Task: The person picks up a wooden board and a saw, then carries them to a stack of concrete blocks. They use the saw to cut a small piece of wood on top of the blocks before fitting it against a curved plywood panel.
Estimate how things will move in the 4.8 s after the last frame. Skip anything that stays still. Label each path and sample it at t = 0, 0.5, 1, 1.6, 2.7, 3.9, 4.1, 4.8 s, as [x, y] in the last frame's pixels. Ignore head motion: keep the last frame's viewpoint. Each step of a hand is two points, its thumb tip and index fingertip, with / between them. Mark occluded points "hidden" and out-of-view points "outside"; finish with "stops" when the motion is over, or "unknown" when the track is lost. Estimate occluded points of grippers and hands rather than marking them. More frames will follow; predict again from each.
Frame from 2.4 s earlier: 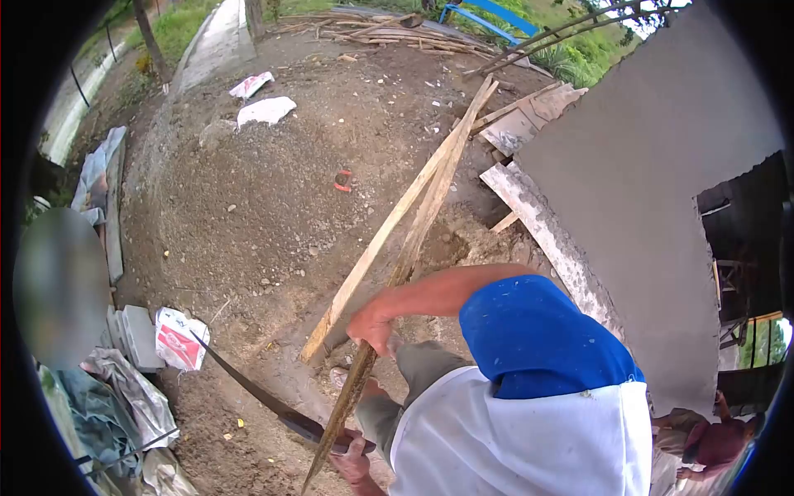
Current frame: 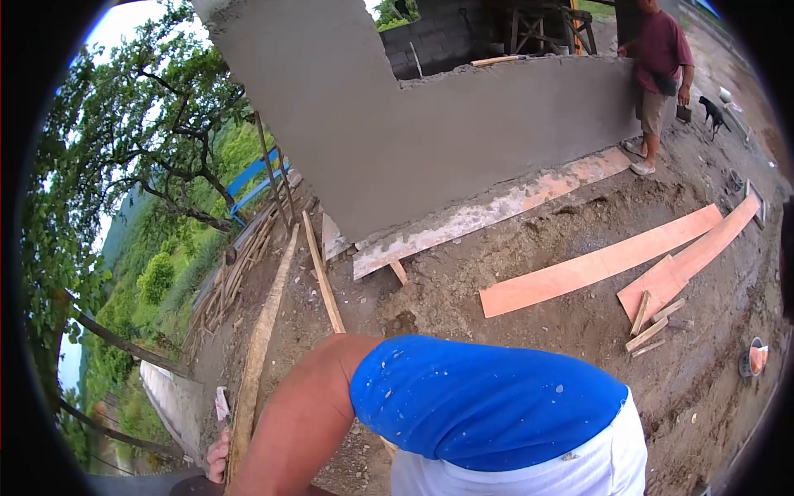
long wooden board: hidden [210, 434] [134, 402] [354, 357] [632, 364] [617, 294] [614, 279] [647, 250]
hand saw: hidden hidden [104, 340] [293, 414] hidden [560, 304] [551, 292] [511, 284]

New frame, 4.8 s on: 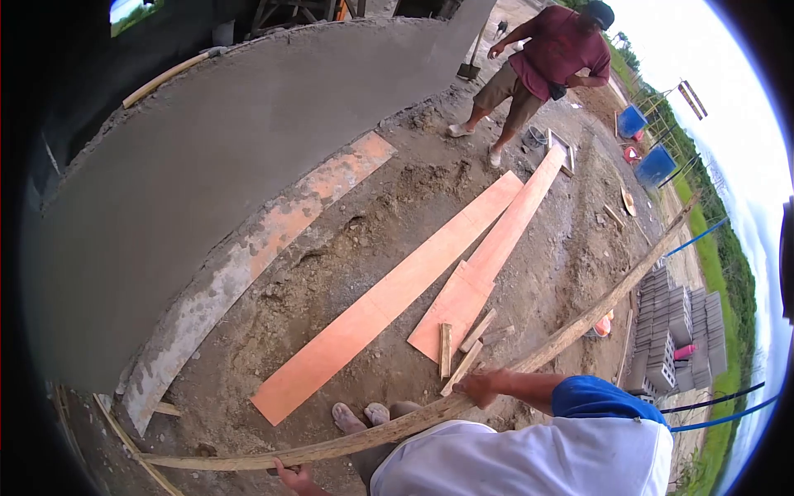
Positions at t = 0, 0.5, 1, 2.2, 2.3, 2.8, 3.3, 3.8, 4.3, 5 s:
long wooden board: [453, 403] [458, 363] [459, 350] [447, 281] [442, 280] [428, 270] [421, 272] [414, 274] [414, 274] [317, 392]
hand saw: [283, 470] [336, 441] [361, 434] [356, 411] [363, 413] [373, 419] [369, 427] [365, 435] outside outside
left hand: [270, 459]/[278, 455] [332, 426]/[333, 429] [360, 417]/[361, 421] [373, 417]/[370, 421] [383, 423]/[380, 426] [397, 437]/[392, 439] unknown
right hand: [481, 401]/[469, 395] [451, 384]/[433, 376] [449, 376]/[442, 375] [444, 303]/[434, 300] [441, 299]/[433, 296] [442, 267]/[434, 267] unknown

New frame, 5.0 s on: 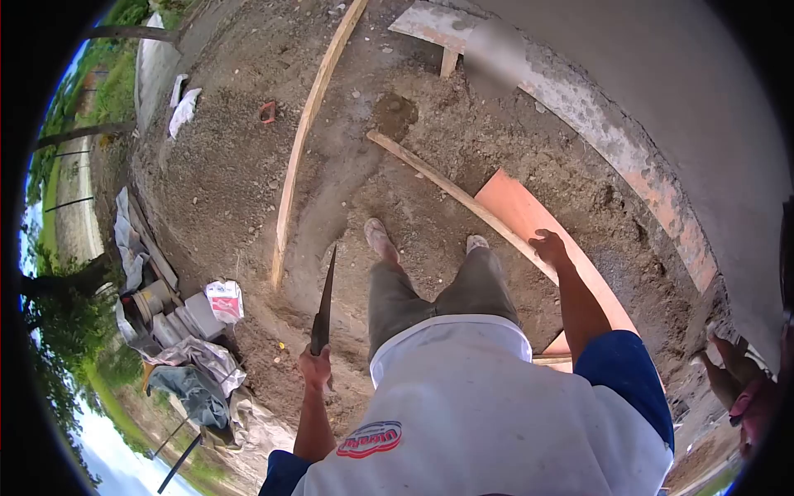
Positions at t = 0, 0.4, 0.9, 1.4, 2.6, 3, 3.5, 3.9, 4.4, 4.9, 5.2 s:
long wooden board: [527, 252] [529, 251] [425, 164] [459, 195] [505, 315] [537, 319] [548, 263] [533, 255] [564, 274] [564, 278] [562, 266]
hand saw: [323, 316] [297, 249] [313, 228] [312, 197] [338, 172] [379, 201] [424, 236] [438, 244] stops
left hand: [327, 346]/[323, 346] [286, 279]/[282, 267] [305, 250]/[303, 250] [303, 213]/[298, 210] [309, 186]/[314, 188] [351, 213]/[351, 214] [421, 276]/[422, 255] [438, 253]/[443, 238] [479, 206]/[496, 190] [476, 201]/[491, 194] [483, 198]/[498, 189]
right hand: [529, 243]/[537, 235] [479, 228]/[490, 218] [390, 158]/[398, 142] [381, 146]/[385, 140] [430, 264]/[436, 243] [468, 272]/[471, 263] [494, 217]/[499, 206] [496, 217]/[499, 209] [517, 230]/[519, 222] [521, 242]/[520, 230] [528, 258]/[535, 256]

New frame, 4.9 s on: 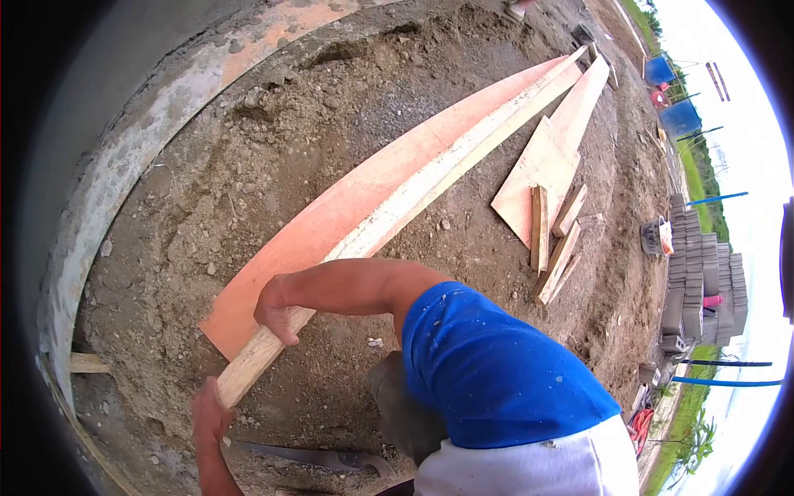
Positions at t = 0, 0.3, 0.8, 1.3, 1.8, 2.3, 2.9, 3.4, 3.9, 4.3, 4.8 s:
long wooden board: [403, 205] [378, 210] [371, 180] [377, 186] [415, 139] [497, 94] [497, 94] [497, 94] [497, 94] [497, 94] [307, 238]
long pink plywood strip: [366, 188] [366, 188] [405, 197] [442, 239] [393, 209] [387, 213] [379, 171] [419, 88] [360, 146] [342, 150] [296, 187]
left hand: [229, 411]/[214, 381] [216, 410]/[197, 378] [197, 400]/[178, 365] [212, 389]/[193, 355] [173, 364]/[155, 360] [142, 398]/[143, 393] [131, 370]/[138, 377] [129, 364]/[139, 361] [140, 340]/[139, 341] [127, 328]/[123, 334] [118, 322]/[112, 327]
right hand: [297, 339]/[280, 329] [328, 337]/[325, 315] [366, 240]/[368, 246] [421, 314]/[413, 318] [357, 290]/[343, 286] [436, 218]/[427, 213] [389, 180]/[380, 182] [447, 143]/[430, 114] [397, 141]/[386, 141] [371, 184]/[368, 179] [332, 198]/[337, 196]

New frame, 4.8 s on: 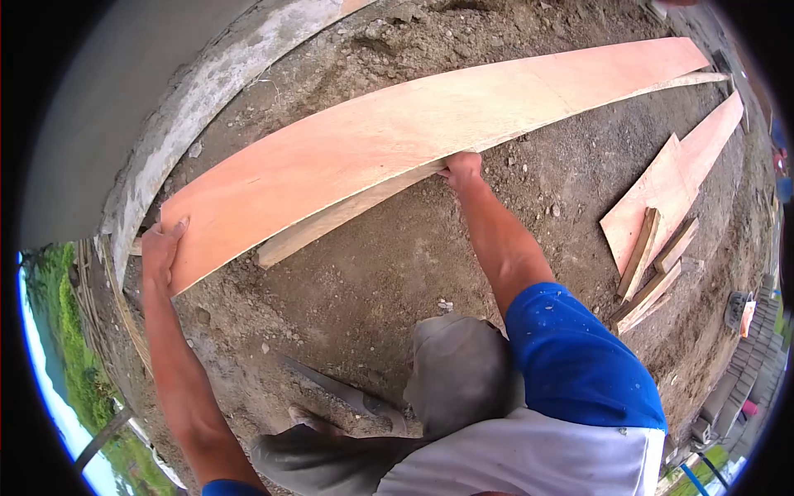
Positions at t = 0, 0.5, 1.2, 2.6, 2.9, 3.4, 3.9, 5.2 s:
long wooden board: [409, 181] [467, 200] [707, 89] stops
long pink plywood strip: [403, 128] [443, 154] [522, 133] [423, 189] [414, 191] [348, 237] [339, 209] [339, 209]
left hand: [185, 222]/[179, 225] [247, 270]/[238, 263] [249, 279]/[240, 272] [290, 310]/[283, 309] [289, 309]/[277, 307] [286, 307]/[280, 305] [187, 354]/[181, 343] outside
right hand: [446, 148]/[451, 147] [476, 204]/[486, 216] [511, 170]/[513, 164] [490, 181]/[489, 190] [487, 181]/[487, 195] [477, 213]/[478, 225] [394, 483]/[395, 449] outside

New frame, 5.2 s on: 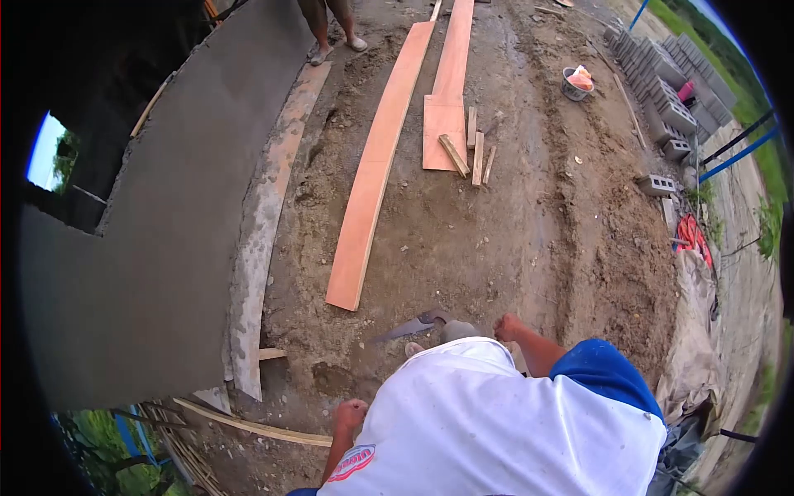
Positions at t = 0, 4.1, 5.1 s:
left hand: [367, 408]/[362, 407] [408, 392]/[406, 391] [420, 381]/[415, 381]

